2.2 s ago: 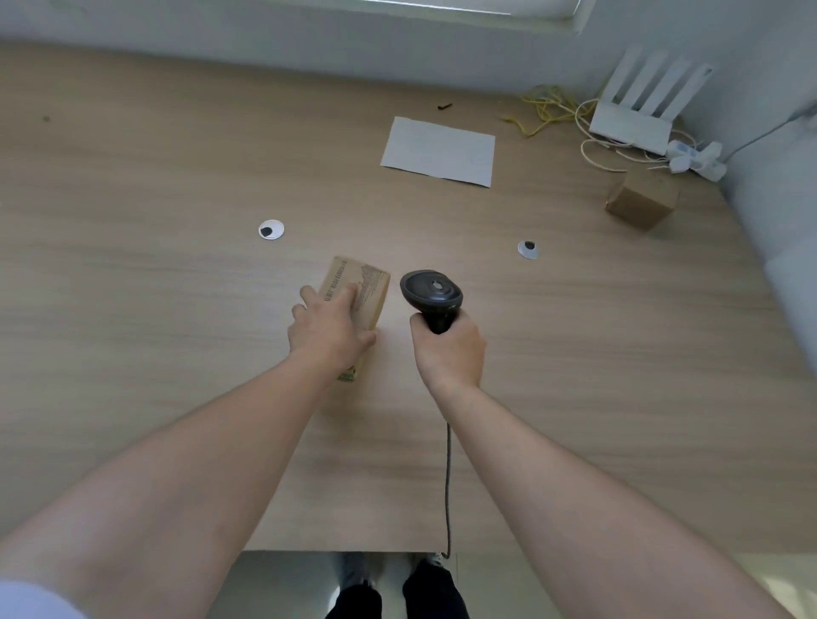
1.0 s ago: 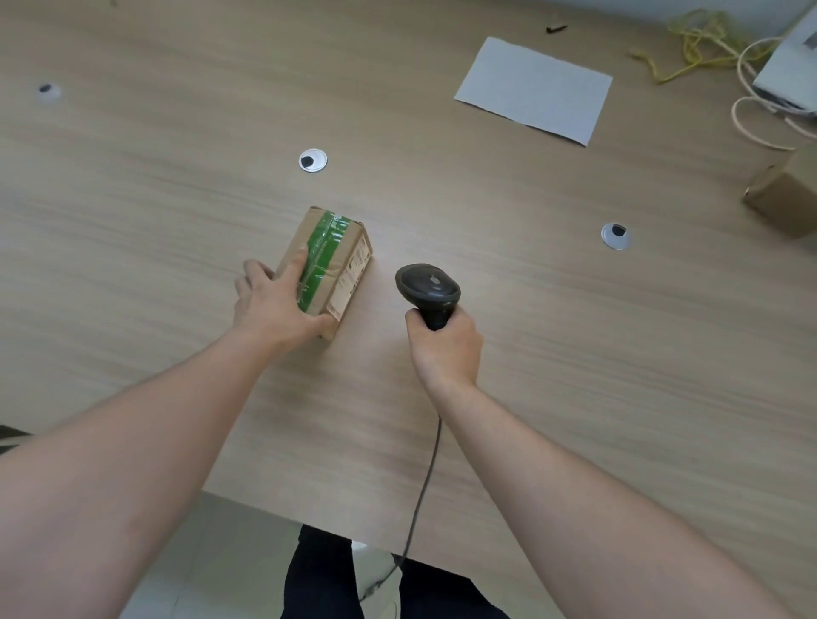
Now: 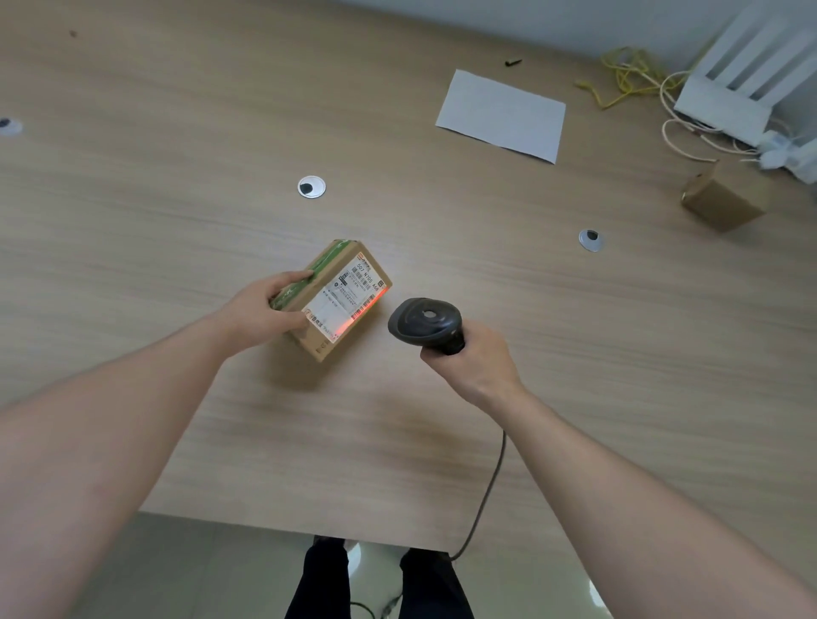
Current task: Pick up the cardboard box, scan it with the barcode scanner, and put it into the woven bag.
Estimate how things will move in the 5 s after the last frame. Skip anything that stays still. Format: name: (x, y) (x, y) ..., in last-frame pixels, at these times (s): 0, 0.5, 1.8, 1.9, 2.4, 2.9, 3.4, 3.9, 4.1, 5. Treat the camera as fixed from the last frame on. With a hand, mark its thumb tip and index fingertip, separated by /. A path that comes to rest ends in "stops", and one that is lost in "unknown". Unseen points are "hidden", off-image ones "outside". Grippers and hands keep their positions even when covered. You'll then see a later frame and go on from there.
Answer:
cardboard box with green tape: (333, 299) (343, 301) (96, 495) outside hidden hidden hidden hidden hidden hidden
black corded barcode scanner: (428, 324) (444, 315) (289, 364) (194, 408) hidden hidden hidden hidden hidden hidden
left hand: (302, 323)/(313, 278) (322, 327)/(319, 280) (207, 419)/(148, 348) (121, 465)/(46, 386) outside unknown
right hand: (431, 348)/(443, 354) (439, 341)/(452, 353) (291, 401)/(306, 415) (210, 446)/(228, 466) unknown

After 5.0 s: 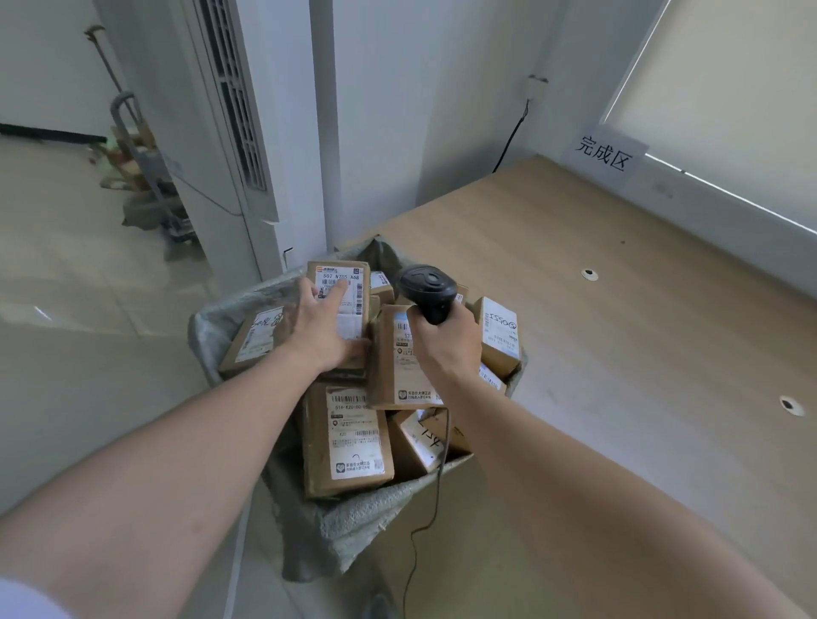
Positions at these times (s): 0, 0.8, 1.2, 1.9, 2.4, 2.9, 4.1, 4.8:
cardboard box with green tape: (338, 313) (290, 342) (290, 342) hidden hidden hidden hidden hidden
black corded barcode scanner: (429, 290) (486, 311) (651, 408) outside outside outside outside outside
left hand: (369, 343)/(343, 282) (394, 315)/(394, 288) (520, 365)/(529, 324) outside outside outside outside outside
right hand: (417, 307)/(420, 322) (472, 329)/(466, 349) (621, 424)/(609, 444) outside outside outside outside outside

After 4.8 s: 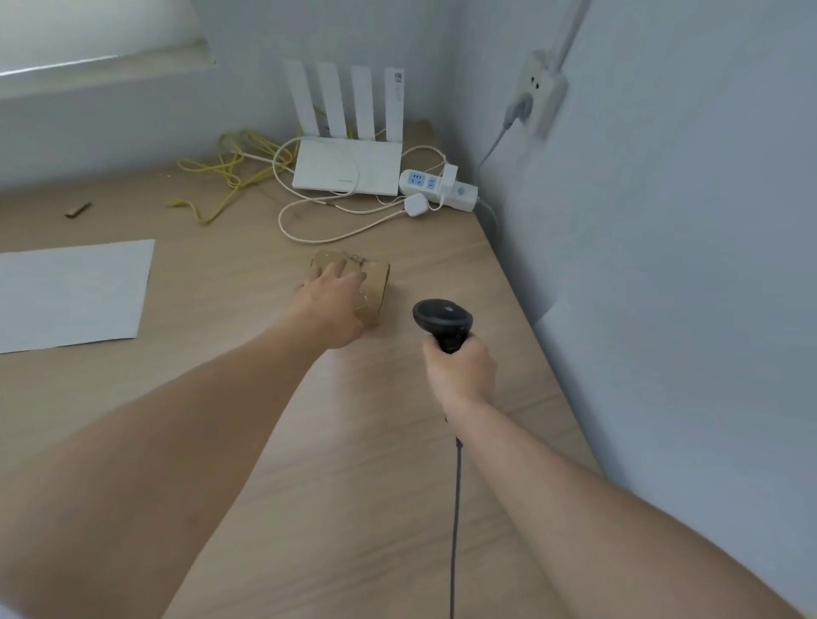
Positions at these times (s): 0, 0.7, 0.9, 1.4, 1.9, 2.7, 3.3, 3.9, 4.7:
small cardboard box with clear tape: (354, 286) (360, 331) (341, 360) (250, 456) outside outside outside outside outside
black corded barcode scanner: (444, 322) (436, 329) (421, 346) (327, 494) outside outside outside outside outside
left hand: (362, 323)/(361, 277) (362, 366)/(355, 299) (341, 401)/(326, 331) (247, 551)/(198, 451) outside outside outside outside outside
right hand: (430, 334)/(436, 342) (425, 344)/(430, 350) (409, 363)/(415, 370) (306, 522)/(318, 534) outside outside outside outside outside

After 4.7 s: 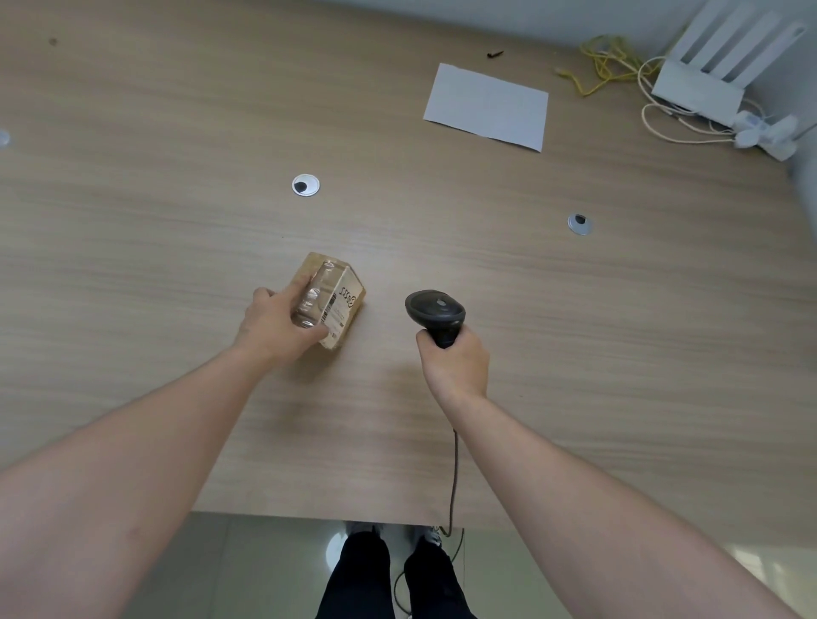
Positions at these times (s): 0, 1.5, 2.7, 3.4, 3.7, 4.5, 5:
small cardboard box with clear tape: (327, 300) (381, 292) (385, 305) (394, 311) (390, 291) (391, 290) (394, 315)
black corded barcode scanner: (437, 314) (447, 302) (471, 307) (472, 308) (465, 305) (483, 314) (484, 316)
left hand: (324, 328)/(307, 273) (370, 313)/(345, 265) (386, 304)/(343, 282) (389, 322)/(360, 278) (383, 313)/(361, 269) (385, 316)/(361, 271) (378, 336)/(376, 303)
right hand: (427, 333)/(433, 344) (436, 329)/(443, 344) (460, 331)/(467, 344) (459, 330)/(464, 342) (451, 325)/(455, 339) (468, 340)/(469, 353) (468, 336)/(474, 350)

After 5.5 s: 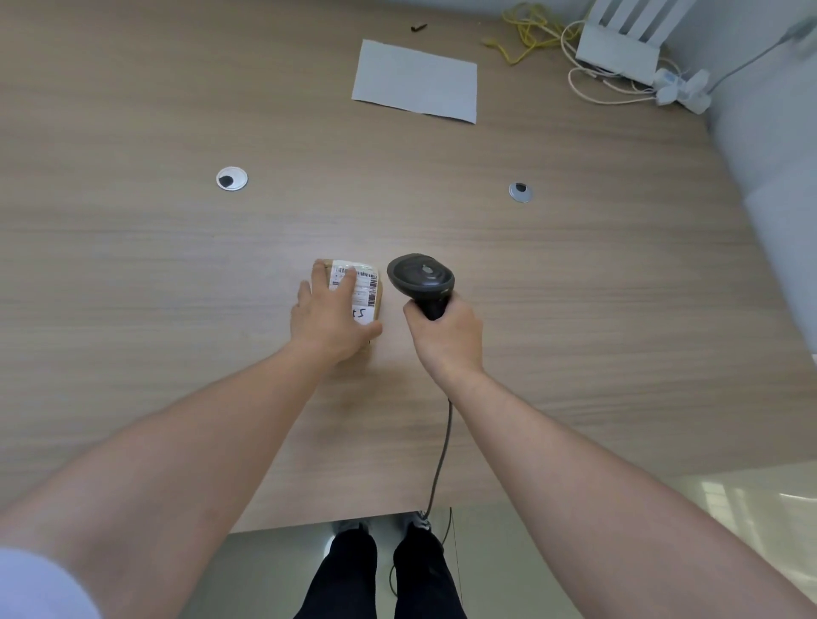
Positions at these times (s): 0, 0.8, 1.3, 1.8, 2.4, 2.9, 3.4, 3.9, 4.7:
small cardboard box with clear tape: (349, 299) (333, 257) outside hidden hidden hidden hidden hidden hidden
black corded barcode scanner: (423, 281) (448, 239) (221, 227) hidden hidden hidden hidden hidden hidden
left hand: (379, 324)/(349, 271) (369, 299)/(332, 216) (150, 348)/outside unknown
right hand: (413, 304)/(422, 313) (437, 270)/(448, 283) (237, 286)/(271, 322) unknown

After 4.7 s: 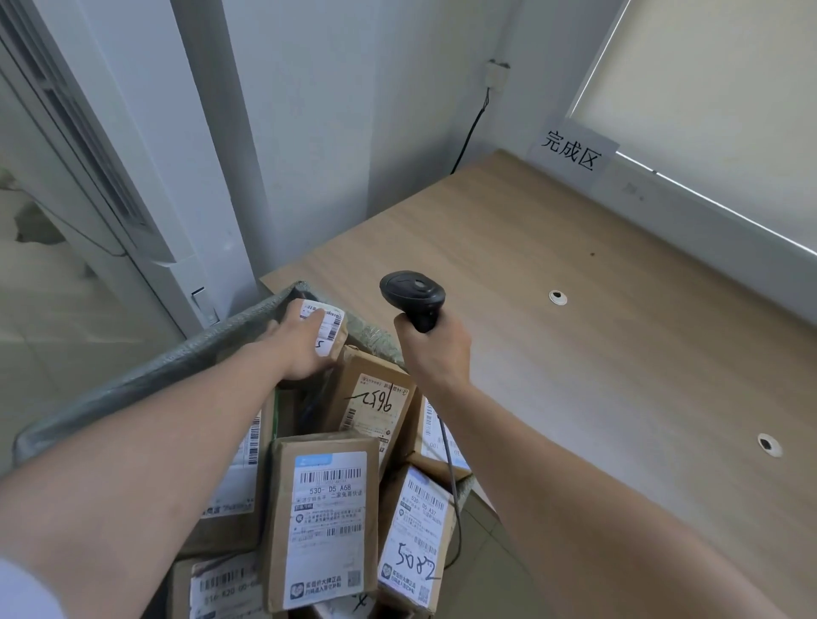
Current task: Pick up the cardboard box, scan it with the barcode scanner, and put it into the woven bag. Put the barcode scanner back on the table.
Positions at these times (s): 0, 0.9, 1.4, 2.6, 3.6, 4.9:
small cardboard box with clear tape: (319, 332) (299, 351) (283, 366) hidden hidden hidden
black corded barcode scanner: (414, 296) (441, 301) (531, 360) hidden outside outside
left hand: (348, 353)/(326, 315) (351, 328)/(339, 315) (404, 371)/(390, 338) outside outside outside
right hand: (403, 318)/(409, 331) (429, 323)/(435, 341) (511, 386)/(514, 412) outside outside outside

